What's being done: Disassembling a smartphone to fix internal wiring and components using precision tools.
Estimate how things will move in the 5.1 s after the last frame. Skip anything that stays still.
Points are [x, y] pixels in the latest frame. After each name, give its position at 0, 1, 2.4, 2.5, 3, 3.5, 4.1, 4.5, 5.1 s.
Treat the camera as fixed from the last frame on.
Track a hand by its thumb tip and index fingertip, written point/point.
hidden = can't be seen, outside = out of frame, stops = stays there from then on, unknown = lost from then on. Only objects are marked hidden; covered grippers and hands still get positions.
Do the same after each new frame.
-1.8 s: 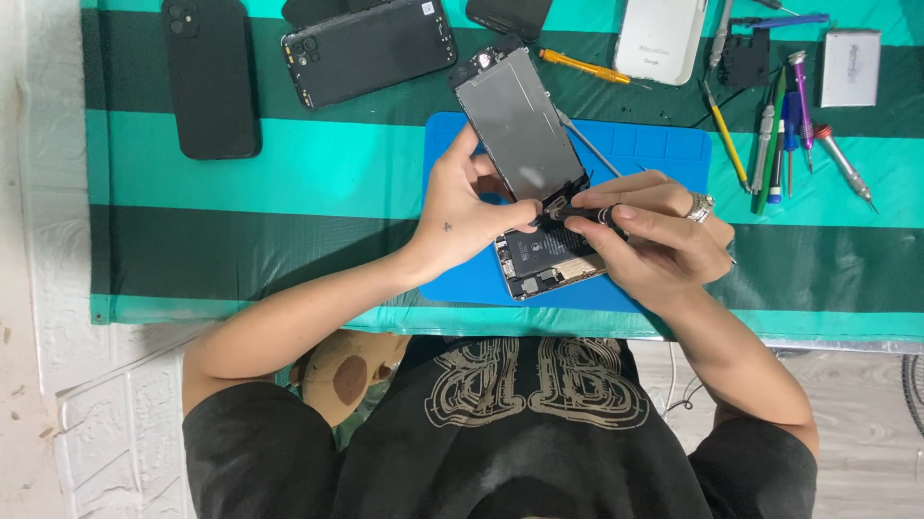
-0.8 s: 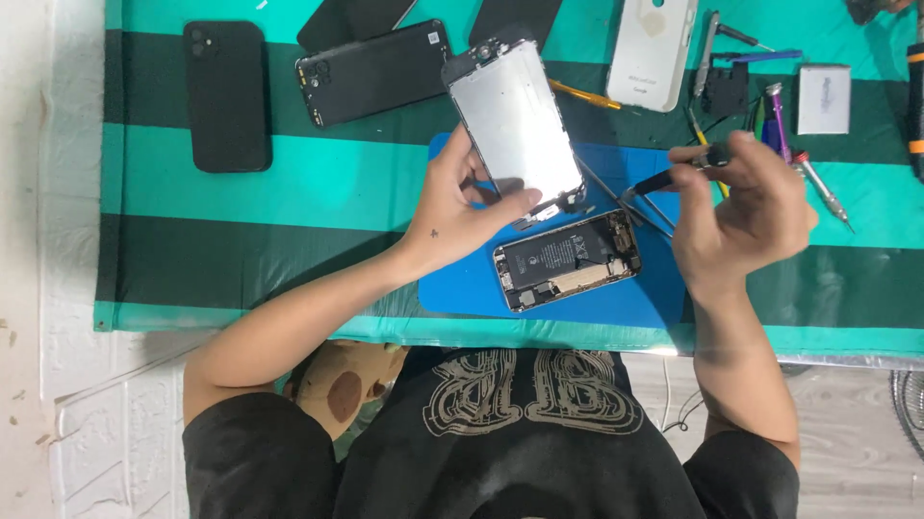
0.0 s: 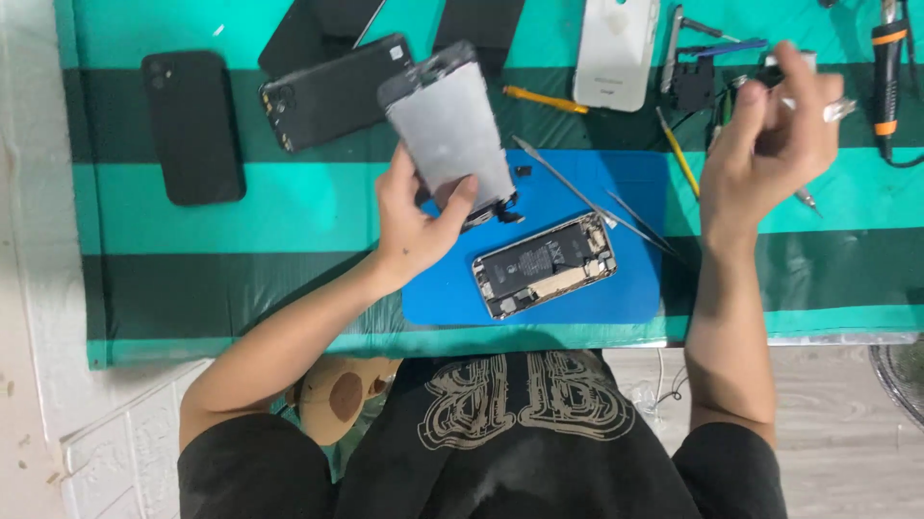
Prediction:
phone display assembly with silver backplate: [449, 137] [327, 84] [326, 90] [332, 87] [339, 87] [350, 88] [359, 100] [478, 272] [489, 260]
black precision screwdriver: [758, 84] [674, 142] [469, 180] [472, 180] [473, 180] [481, 179] [489, 173] [499, 160] [497, 164]
left hand: [475, 181]/[443, 127] [356, 104]/[288, 59] [350, 116]/[289, 68] [356, 115]/[297, 70] [352, 108]/[305, 63] [358, 109]/[317, 61] [314, 92]/[329, 72] [483, 279]/[511, 230] [411, 165]/[421, 141]
right hand: [758, 83]/[776, 49] [662, 142]/[679, 134] [479, 192]/[476, 180] [479, 191]/[477, 179] [483, 191]/[480, 177] [496, 188]/[489, 177] [501, 182]/[496, 167] [517, 165]/[513, 149] [511, 169]/[510, 156]

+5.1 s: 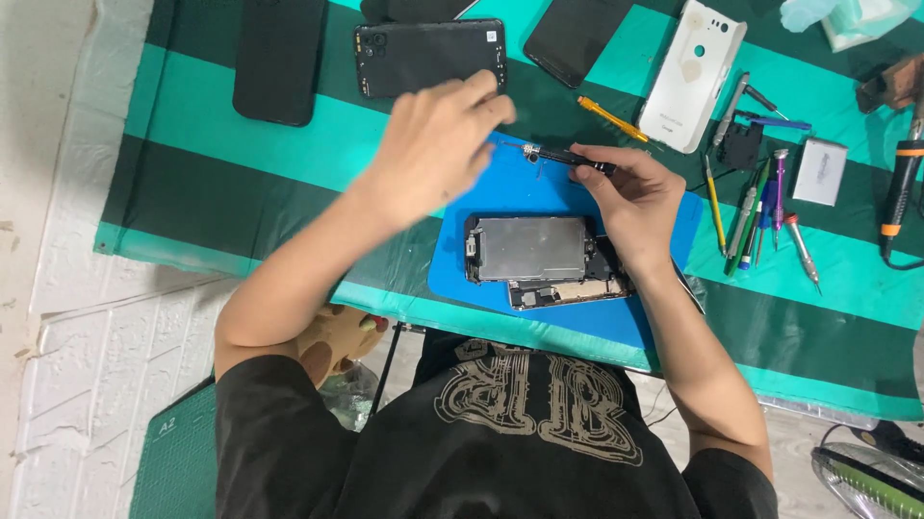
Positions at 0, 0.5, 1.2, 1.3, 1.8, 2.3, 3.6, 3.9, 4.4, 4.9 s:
black precision screwdriver: [567, 157] [561, 158] [556, 157] [557, 158] [557, 157] [556, 157] [562, 154] [567, 151] [570, 150] [659, 205]
left hand: [483, 138]/[502, 117] [496, 153]/[498, 142] [484, 133]/[480, 142] [481, 129]/[478, 137] [480, 130]/[482, 141] [475, 124]/[478, 136] [495, 133]/[487, 131] [486, 136]/[492, 120] [505, 132]/[498, 131] [571, 198]/[566, 184]
right hand: [579, 166]/[582, 153] [571, 169]/[578, 153] [566, 172]/[570, 155] [566, 170]/[572, 154] [566, 170]/[571, 153] [566, 169]/[570, 152] [573, 165]/[578, 149] [581, 163]/[585, 148] [588, 160]/[591, 147] [698, 223]/[716, 206]

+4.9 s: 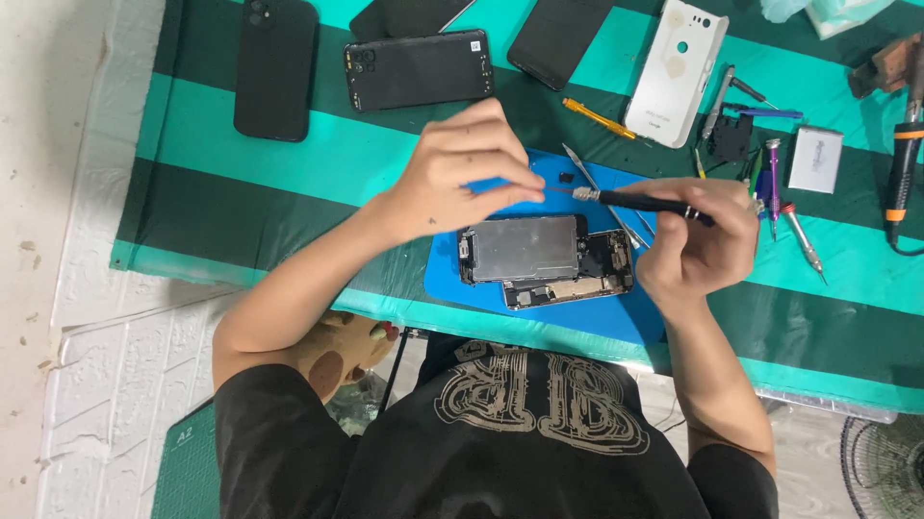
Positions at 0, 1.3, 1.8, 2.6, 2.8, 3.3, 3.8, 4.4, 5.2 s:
black precision screwdriver: [635, 202] [638, 201] [635, 201] [631, 194] [625, 196] [620, 187] [628, 180] [639, 191] [631, 196]
left hand: [549, 199]/[543, 185] [552, 195]/[549, 185] [552, 192]/[548, 185] [550, 192]/[547, 180] [550, 187]/[546, 178] [545, 169]/[537, 166] [548, 177]/[543, 164] [547, 191]/[549, 177] [551, 193]/[552, 181]
right hand: [673, 217]/[691, 200] [671, 213]/[693, 190] [670, 214]/[691, 188] [664, 202]/[686, 178] [657, 209]/[671, 187] [649, 190]/[666, 170] [667, 180]/[684, 155] [678, 199]/[696, 169] [666, 195]/[681, 181]

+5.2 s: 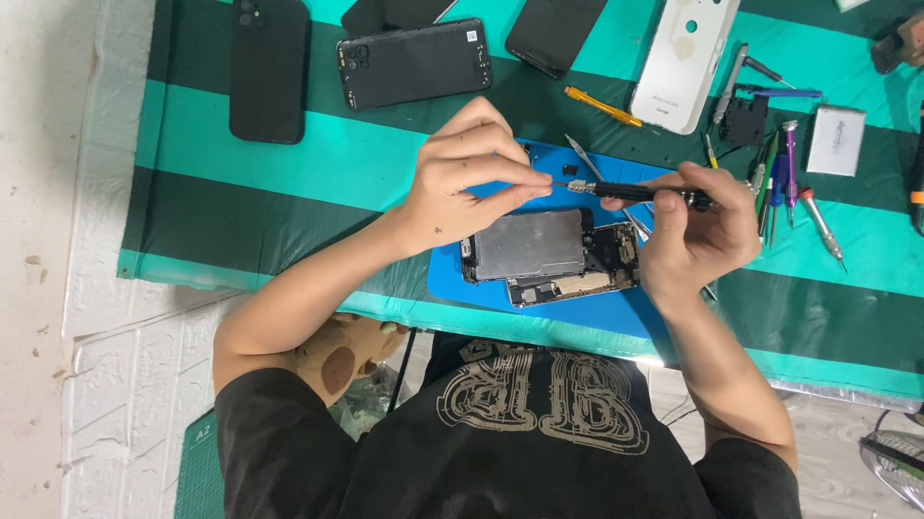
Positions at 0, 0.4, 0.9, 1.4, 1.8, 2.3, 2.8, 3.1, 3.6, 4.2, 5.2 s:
black precision screwdriver: [635, 192] [652, 203] [646, 214] [645, 213] [646, 211] [646, 210] [643, 209] [649, 190] [645, 173] stops
left hand: [550, 193]/[550, 181] [545, 202]/[543, 189] [545, 211]/[546, 196] [546, 211]/[549, 199] [545, 207]/[549, 197] [547, 204]/[548, 196] [549, 200]/[549, 192] [559, 204]/[554, 197] [561, 202]/[564, 206] stops
right hand: [672, 190]/[688, 174] [703, 214]/[719, 191] [691, 225]/[705, 205] [689, 221]/[703, 201] [689, 223]/[704, 200] [688, 220]/[705, 199] [679, 214]/[701, 197] [672, 185]/[736, 171] [639, 181]/[723, 141] [637, 177]/[713, 136] [636, 175]/[708, 135]

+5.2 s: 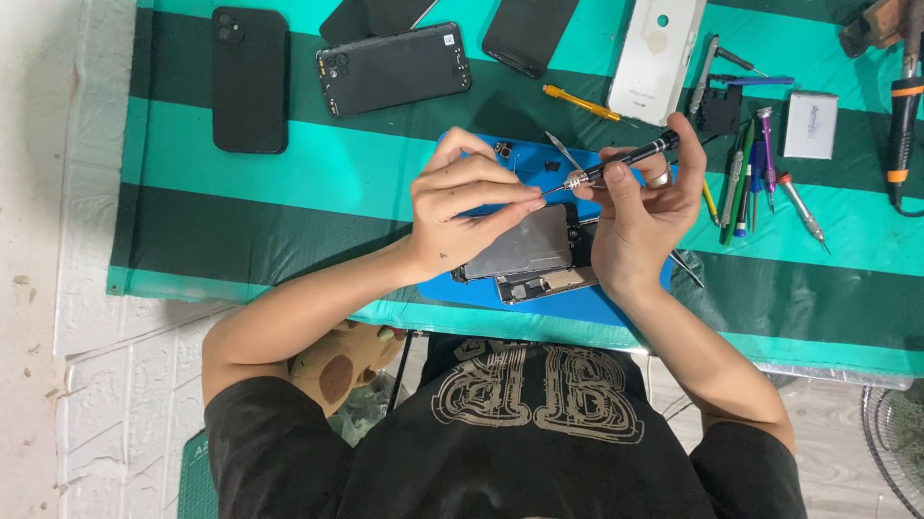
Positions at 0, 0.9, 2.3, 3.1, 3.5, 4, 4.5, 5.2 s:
phone display assembly with silver backplate: [515, 242] [534, 242] [549, 169] [548, 173] [544, 175] [510, 184] [505, 211] [516, 238]
black precision screwdriver: [618, 161] [736, 121] [692, 207] [690, 207] [689, 205] [690, 203] [690, 202] [679, 264]
left hand: [541, 194]/[540, 196] [519, 297]/[544, 195] [529, 211]/[549, 125] [528, 214]/[550, 128] [526, 212]/[549, 124] [521, 155]/[539, 149] [520, 200]/[510, 178] [542, 227]/[531, 207]
right hand: [615, 165]/[682, 122] [733, 124]/[830, 77] [663, 218]/[780, 167] [663, 229]/[770, 173] [665, 222]/[775, 169] [669, 214]/[781, 167] [667, 211]/[769, 163] [641, 268]/[788, 280]

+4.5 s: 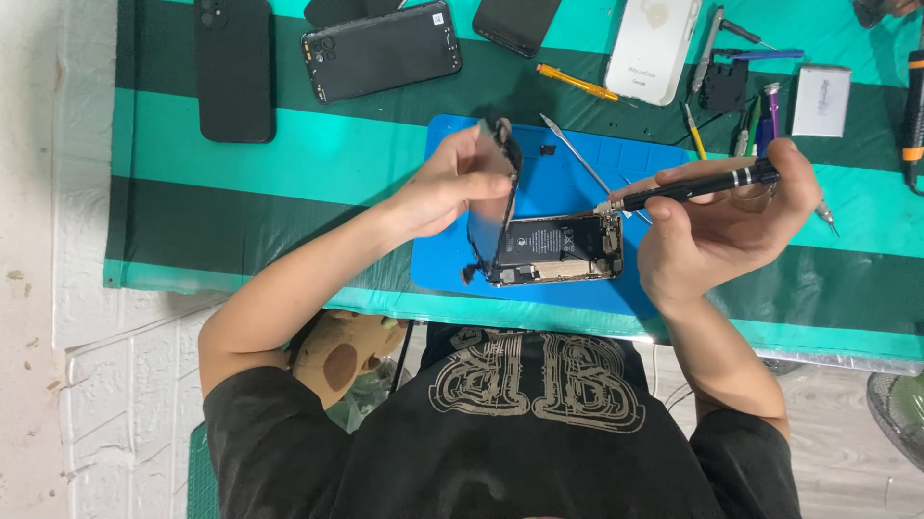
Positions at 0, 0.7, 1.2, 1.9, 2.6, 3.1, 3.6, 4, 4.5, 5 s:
phone display assembly with silver backplate: [494, 200] [504, 229] [508, 217] [529, 227] [566, 215] [545, 231] [544, 235] [541, 236] [535, 238] [533, 238]
black precision screwdriver: [683, 189] [671, 254] [704, 220] [739, 207] [808, 150] [735, 151] [720, 169] [713, 173] [747, 169] [740, 174]
left hand: [509, 188]/[500, 165] [532, 217]/[521, 196] [540, 184]/[530, 156] [571, 196]/[563, 149] [603, 172]/[592, 148] [575, 180]/[572, 151] [574, 182]/[565, 161] [575, 185]/[566, 165] [565, 187]/[566, 164] [565, 194]/[554, 165]
right hand: [659, 199]/[767, 146] [633, 258]/[782, 271] [650, 222]/[817, 215] [683, 210]/[827, 181] [763, 156]/[920, 136] [695, 157]/[828, 121] [679, 177]/[807, 141] [672, 182]/[802, 148] [697, 173]/[843, 129] [696, 177]/[837, 138]

